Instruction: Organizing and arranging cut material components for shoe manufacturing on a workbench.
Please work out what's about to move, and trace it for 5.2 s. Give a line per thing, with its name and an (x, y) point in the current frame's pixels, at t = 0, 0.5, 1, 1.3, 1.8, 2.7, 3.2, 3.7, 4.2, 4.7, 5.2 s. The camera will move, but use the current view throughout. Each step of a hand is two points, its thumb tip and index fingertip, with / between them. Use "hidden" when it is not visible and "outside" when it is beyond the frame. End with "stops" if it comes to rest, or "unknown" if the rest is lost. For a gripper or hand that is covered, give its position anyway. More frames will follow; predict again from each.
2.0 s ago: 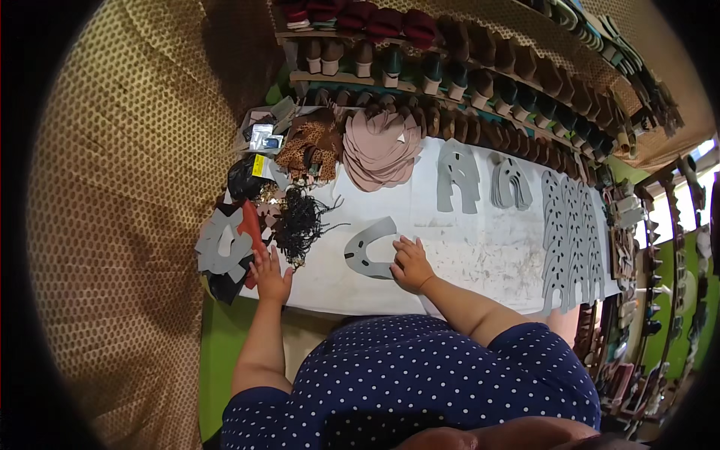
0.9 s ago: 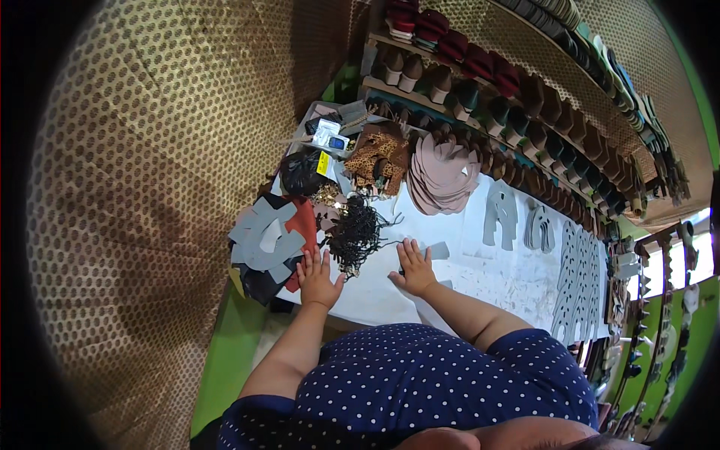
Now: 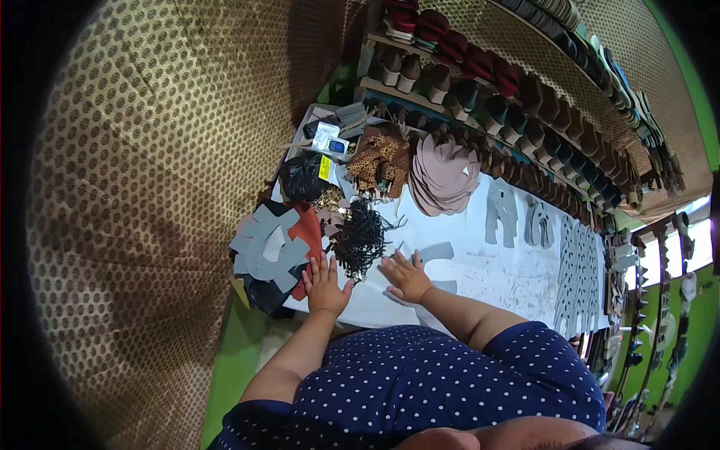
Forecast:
gray U-shaped shoe upper: (424, 259) (427, 259) (428, 258) (424, 259) (423, 259) (436, 276) (525, 276) (537, 280) (544, 223) (530, 215) (530, 219)
right hand: (388, 287)/(386, 260) (389, 271)/(409, 243) (392, 274)/(408, 243) (406, 302)/(418, 268) (409, 286)/(421, 255) (433, 266)/(432, 263) (528, 268)/(529, 264) (535, 277)/(534, 273) (538, 236)/(537, 233) (531, 207)/(530, 205) (529, 206)/(535, 199)

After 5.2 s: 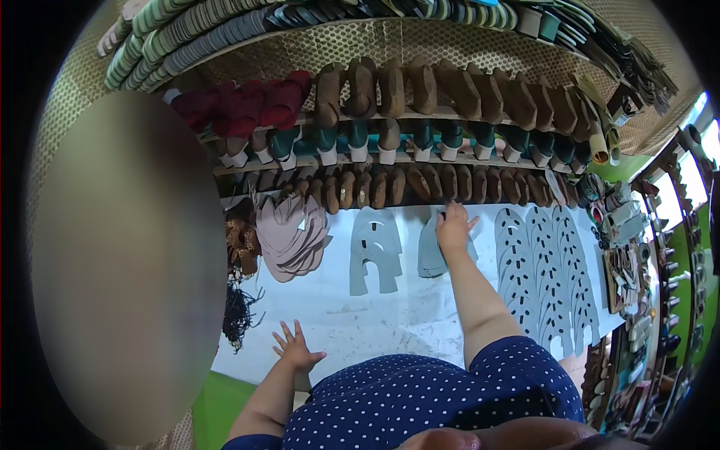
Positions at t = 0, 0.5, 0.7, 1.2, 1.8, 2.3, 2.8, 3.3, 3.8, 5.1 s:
gray U-shaped shoe upper: (375, 251) (369, 252) (369, 251) (366, 297) (346, 369) (360, 371) (305, 336) (305, 341) (294, 348) (294, 348)
red leather sheet: (205, 321) (205, 321) (205, 321) (205, 321) (205, 321) (205, 321) (205, 321) (205, 321) (205, 321) (200, 306)
right hand: (440, 218)/(447, 205) (368, 249)/(366, 236) (371, 250)/(369, 243) (369, 290)/(367, 285) (356, 348)/(353, 335) (408, 325)/(412, 305) (417, 342)/(417, 334) (395, 349)/(395, 340) (392, 356)/(388, 327) (397, 349)/(395, 323)

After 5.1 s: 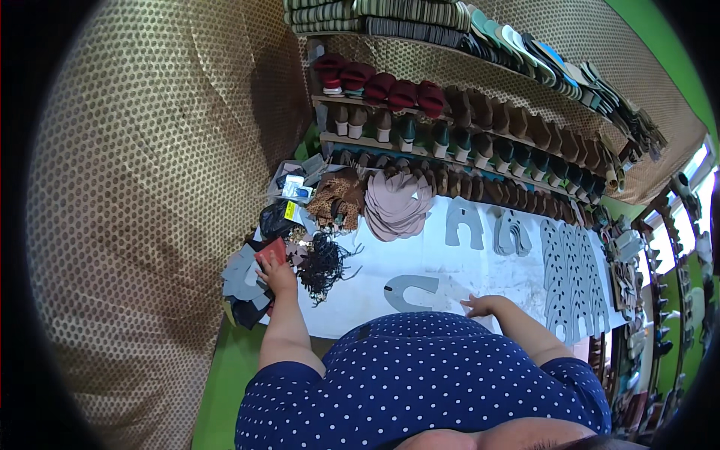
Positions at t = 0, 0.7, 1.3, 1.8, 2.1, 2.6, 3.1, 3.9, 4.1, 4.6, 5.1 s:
gray U-shaped shoe upper: (398, 289) (398, 289) (398, 289) (398, 289) (397, 296) (394, 301) (392, 299) (400, 305) (401, 305) (404, 300) (407, 298)
small black strip: hidden (381, 257) (418, 278) (416, 285) (412, 290) (398, 290) hidden hidden hidden hidden hidden
left hand: (288, 266)/(288, 265) (374, 254)/(374, 254) (414, 280)/(416, 273) (410, 287)/(409, 284) (400, 305)/(387, 283) (406, 326)/(396, 300) (404, 315)/(396, 293) (395, 295)/(390, 296) (396, 293)/(392, 295) stops
right hand: (464, 320)/(459, 301) (437, 292)/(435, 282) (421, 277)/(420, 282) (418, 290)/(419, 289) (417, 292)/(416, 288) (402, 290)/(401, 288) (406, 294)/(399, 290) (411, 303)/(398, 290) (409, 305)/(397, 291) (414, 300)/(405, 290) (414, 294)/(409, 289)

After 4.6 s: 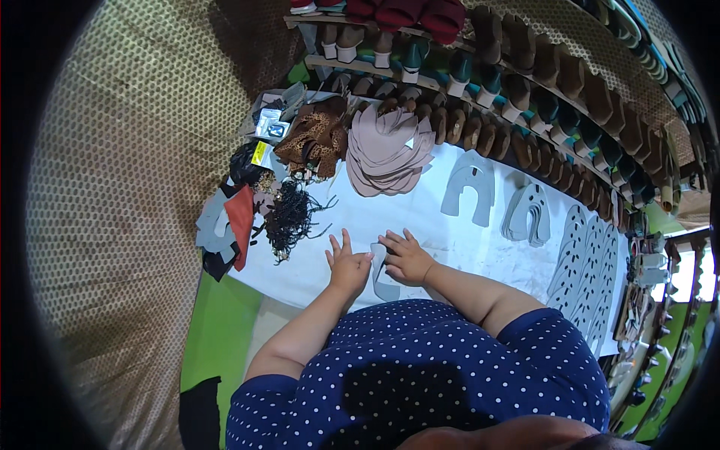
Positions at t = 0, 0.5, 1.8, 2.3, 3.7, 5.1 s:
gray U-shaped shoe upper: (378, 268) (381, 267) (369, 265) (375, 264) (374, 262) (369, 256)
red leather sheet: (240, 217) (240, 217) (240, 217) (240, 217) (248, 195) (241, 217)
left hand: (373, 258)/(371, 258) (371, 261)/(371, 257) (349, 253)/(347, 239) (380, 282)/(370, 250) (266, 217)/(261, 207) (353, 278)/(357, 248)
right hand: (390, 269)/(383, 255) (390, 263)/(385, 257) (389, 264)/(384, 235) (386, 264)/(383, 235) (397, 258)/(395, 234) (369, 262)/(370, 257)

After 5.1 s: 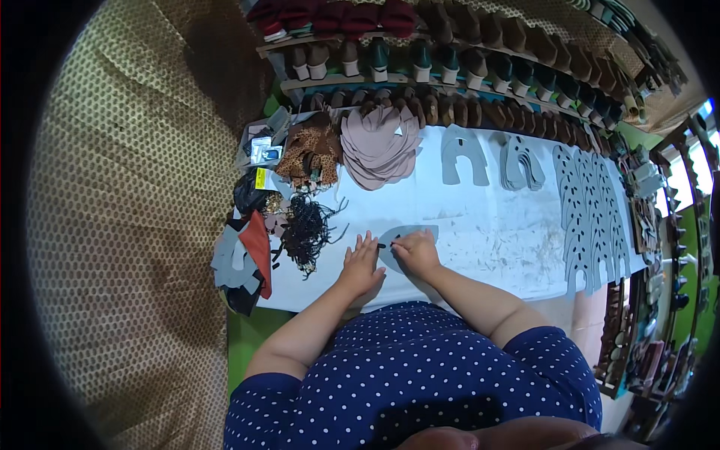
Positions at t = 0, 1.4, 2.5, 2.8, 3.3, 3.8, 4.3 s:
small black strip: (393, 245) (390, 260) (394, 261) (394, 261) (393, 262) hidden hidden
left hand: (383, 271)/(378, 242) (382, 281)/(377, 248) (385, 280)/(390, 264) (387, 279)/(390, 264) (387, 276)/(390, 263) (385, 261)/(379, 250) (391, 261)/(390, 257)
right hand: (393, 251)/(393, 247) (400, 270)/(395, 257) stops

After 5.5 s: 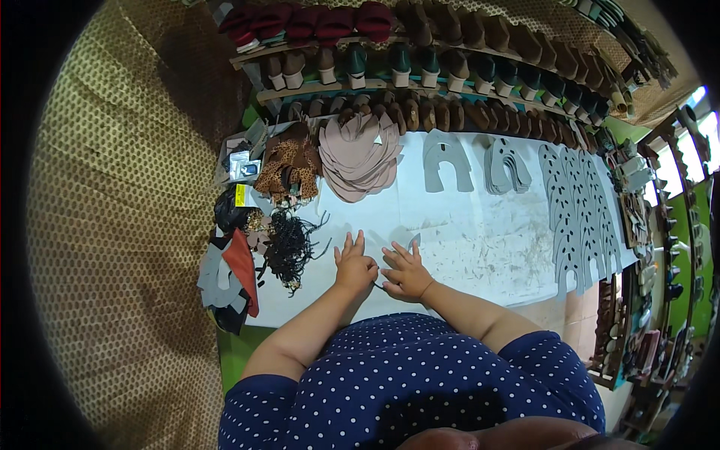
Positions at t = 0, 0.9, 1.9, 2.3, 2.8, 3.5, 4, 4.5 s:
gray U-shaped shoe upper: (388, 261) (386, 263) (376, 259) (379, 258) (374, 258) (385, 252) (384, 253) hidden
left hand: (376, 272)/(375, 270) (373, 265)/(374, 265) (368, 273)/(360, 263) (375, 283)/(372, 254) (325, 290)/(296, 276) unknown
right hand: (385, 286)/(383, 274) (385, 285)/(382, 273) (388, 273)/(391, 245) (388, 269)/(391, 245) (380, 276)/(379, 246) (352, 281)/(338, 250) (347, 279)/(334, 250) unknown

